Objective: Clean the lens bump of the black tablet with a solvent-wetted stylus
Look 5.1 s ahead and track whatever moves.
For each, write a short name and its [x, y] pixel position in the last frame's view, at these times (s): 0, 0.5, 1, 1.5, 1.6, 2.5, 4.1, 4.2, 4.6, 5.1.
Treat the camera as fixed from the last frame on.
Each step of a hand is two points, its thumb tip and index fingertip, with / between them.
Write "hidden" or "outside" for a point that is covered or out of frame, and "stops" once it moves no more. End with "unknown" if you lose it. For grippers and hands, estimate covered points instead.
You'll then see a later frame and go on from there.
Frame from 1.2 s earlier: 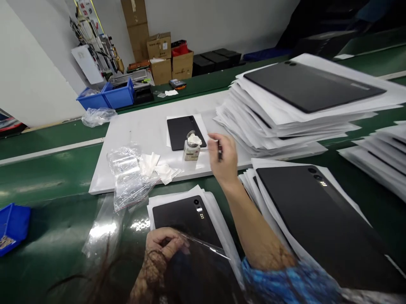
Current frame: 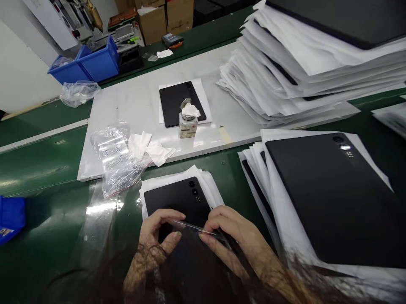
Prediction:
black tweezers: [233, 247] [278, 236] [262, 233] [260, 207] [259, 205] [260, 199] [232, 253] [242, 256] [244, 249] [263, 241]
clear plastic film sheet: [193, 241] [198, 246] [200, 249] [202, 247] [203, 247] [205, 249] hidden hidden hidden [203, 252]
left hand: [181, 232]/[179, 215] [185, 227]/[187, 227] [186, 228]/[189, 230] [188, 233]/[190, 234] stops
right hand: [198, 232]/[203, 238] [242, 225]/[228, 225] [217, 228]/[228, 238] [225, 197]/[238, 204] [224, 196]/[237, 202] [228, 192]/[235, 196] [217, 264]/[219, 264] [217, 268]/[216, 266] [217, 257]/[221, 252] [232, 241]/[241, 241]

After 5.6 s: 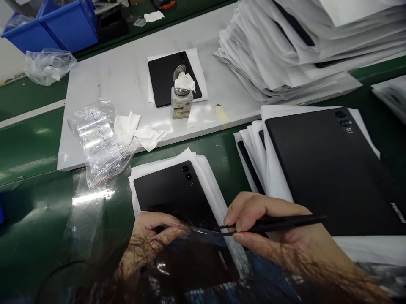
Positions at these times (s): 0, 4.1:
black tweezers: [273, 225] [228, 177]
clear plastic film sheet: [198, 243] [201, 234]
right hand: [225, 230]/[232, 233] [202, 170]/[213, 176]

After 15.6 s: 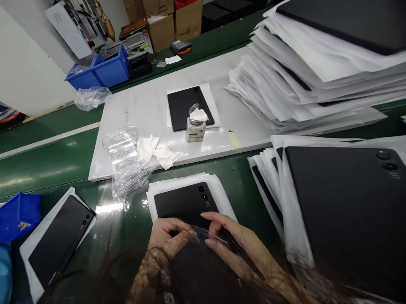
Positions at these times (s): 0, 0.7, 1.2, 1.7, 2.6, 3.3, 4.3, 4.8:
black tweezers: [236, 248] [244, 248] [253, 233] [244, 233] [245, 237] [252, 249] [236, 191] [237, 191]
left hand: [193, 230]/[195, 236] [196, 234]/[196, 227] [199, 237]/[201, 241] stops
right hand: [206, 238]/[195, 214] [212, 236]/[204, 219] [215, 230]/[217, 228] [205, 228]/[215, 235] [205, 227]/[214, 238] [207, 241]/[213, 249] [208, 182]/[220, 191] [206, 183]/[219, 192]

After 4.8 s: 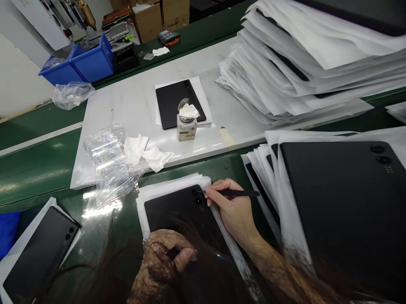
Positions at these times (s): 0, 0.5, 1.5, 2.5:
black tweezers: [231, 193] [242, 195] hidden [234, 203]
right hand: [198, 186]/[213, 194] [216, 191]/[223, 195] unknown

